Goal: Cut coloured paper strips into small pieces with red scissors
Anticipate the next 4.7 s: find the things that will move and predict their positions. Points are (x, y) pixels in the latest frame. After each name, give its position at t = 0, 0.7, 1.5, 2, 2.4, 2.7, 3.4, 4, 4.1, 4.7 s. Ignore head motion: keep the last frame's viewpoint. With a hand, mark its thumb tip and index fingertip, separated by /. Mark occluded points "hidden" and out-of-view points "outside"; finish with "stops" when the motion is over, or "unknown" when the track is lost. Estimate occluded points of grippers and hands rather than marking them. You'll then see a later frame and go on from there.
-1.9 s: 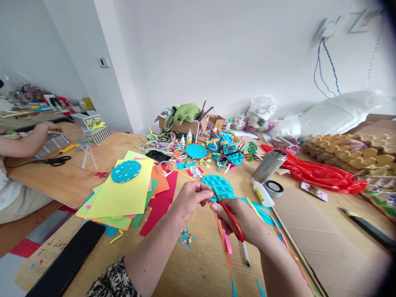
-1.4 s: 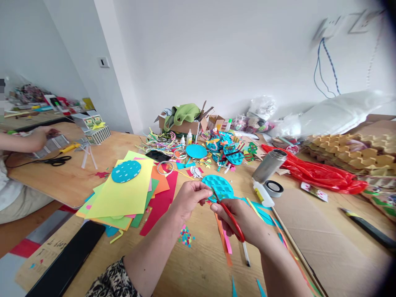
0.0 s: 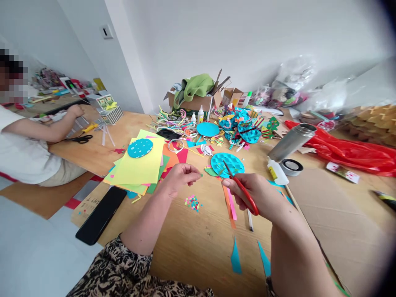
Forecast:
red scissors: (240, 186) (244, 186) (250, 187) (252, 179) (250, 173) (246, 173) (255, 170) (246, 175) (240, 179) (237, 183)
small green paper piece: hidden hidden hidden (215, 158) (222, 170) (224, 168) (231, 162) (226, 164) (223, 162) (222, 162)
left hand: (201, 177)/(199, 178) (192, 199)/(189, 201) (233, 175)/(234, 166) (223, 157)/(219, 155) (227, 158)/(222, 158) (223, 155)/(222, 156) (221, 154)/(219, 159) (226, 161)/(225, 166) (223, 160)/(222, 164) (224, 160)/(221, 165)
right hand: (219, 182)/(236, 199) (222, 181)/(241, 201) (231, 179)/(239, 197) (231, 173)/(235, 184) (226, 170)/(233, 169) (226, 169)/(231, 168) (237, 165)/(240, 165) (226, 167)/(232, 176) (221, 173)/(230, 185) (219, 178)/(230, 191)

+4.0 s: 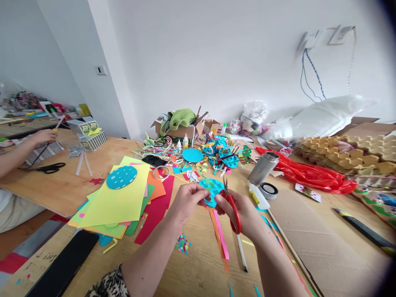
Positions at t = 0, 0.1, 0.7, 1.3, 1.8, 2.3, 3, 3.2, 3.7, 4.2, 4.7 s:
red scissors: (231, 205) (226, 210) (223, 214) stops
small green paper piece: (211, 194) (209, 192) (207, 192) (203, 189) (205, 189) (205, 188) (206, 187) (206, 187) (207, 186) (209, 187) (211, 187)
right hand: (212, 198)/(218, 207) (208, 205)/(217, 216) (206, 209)/(218, 224) (204, 210)/(218, 223) (203, 208)/(212, 220) (204, 206)/(211, 218) (204, 204)/(212, 219) (204, 205)/(213, 219) (204, 205)/(213, 219) stops

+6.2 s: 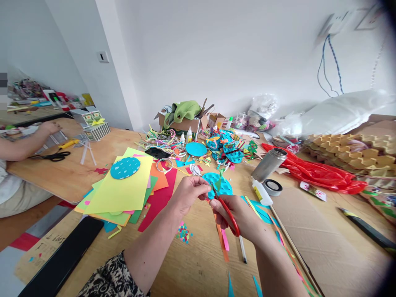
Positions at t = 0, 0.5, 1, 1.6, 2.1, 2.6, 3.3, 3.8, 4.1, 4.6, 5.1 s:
small green paper piece: (218, 183) (218, 184) (216, 187) (215, 190) (215, 190) (215, 190) (211, 196) (210, 197) stops

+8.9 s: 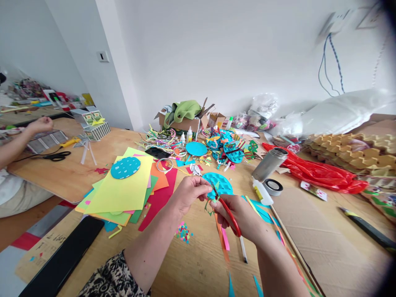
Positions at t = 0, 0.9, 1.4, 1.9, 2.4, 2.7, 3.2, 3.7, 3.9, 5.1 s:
small green paper piece: (209, 201) (209, 202) (209, 202) (209, 202) (209, 202) (209, 202) (209, 203) (209, 204) (209, 205) (213, 211)
left hand: (213, 189)/(211, 190) (213, 189)/(211, 190) (213, 189)/(211, 190) (211, 188)/(210, 189) (212, 189)/(211, 189) (211, 187)/(209, 188) (211, 188)/(209, 189) (210, 186)/(207, 187) (209, 186)/(207, 188) (187, 217)/(185, 218)
right hand: (207, 203)/(219, 217) (207, 203)/(219, 218) (207, 203)/(220, 218) (207, 203)/(220, 219) (207, 203)/(220, 219) (207, 203)/(221, 220) (207, 203)/(220, 220) (207, 205)/(221, 220) (207, 205)/(222, 220) (212, 208)/(230, 225)

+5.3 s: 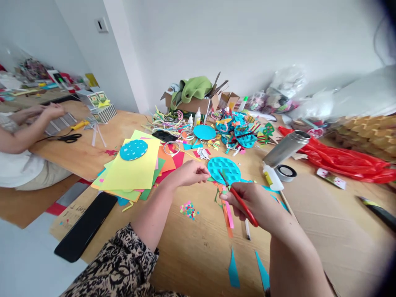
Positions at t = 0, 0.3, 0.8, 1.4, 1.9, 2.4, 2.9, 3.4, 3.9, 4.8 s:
red scissors: (238, 198) (237, 201) (240, 199) (250, 196) (250, 193) (231, 192) (232, 189) stops
small green paper piece: (218, 197) (218, 198) (222, 189) (211, 158) (205, 152) (213, 160) (217, 161) (218, 172) stops
left hand: (209, 181)/(211, 181) (223, 187)/(228, 180) (220, 179)/(224, 177) (213, 161)/(212, 155) (205, 151)/(201, 148) (215, 158)/(209, 155) (219, 161)/(213, 159) (221, 166)/(218, 165) (222, 165)/(221, 169) (223, 166)/(222, 167)
right hand: (217, 193)/(236, 208) (216, 199)/(233, 209) (218, 193)/(231, 206) (238, 182)/(251, 194) (237, 187)/(250, 188) (214, 186)/(224, 201) (215, 182)/(220, 194) stops

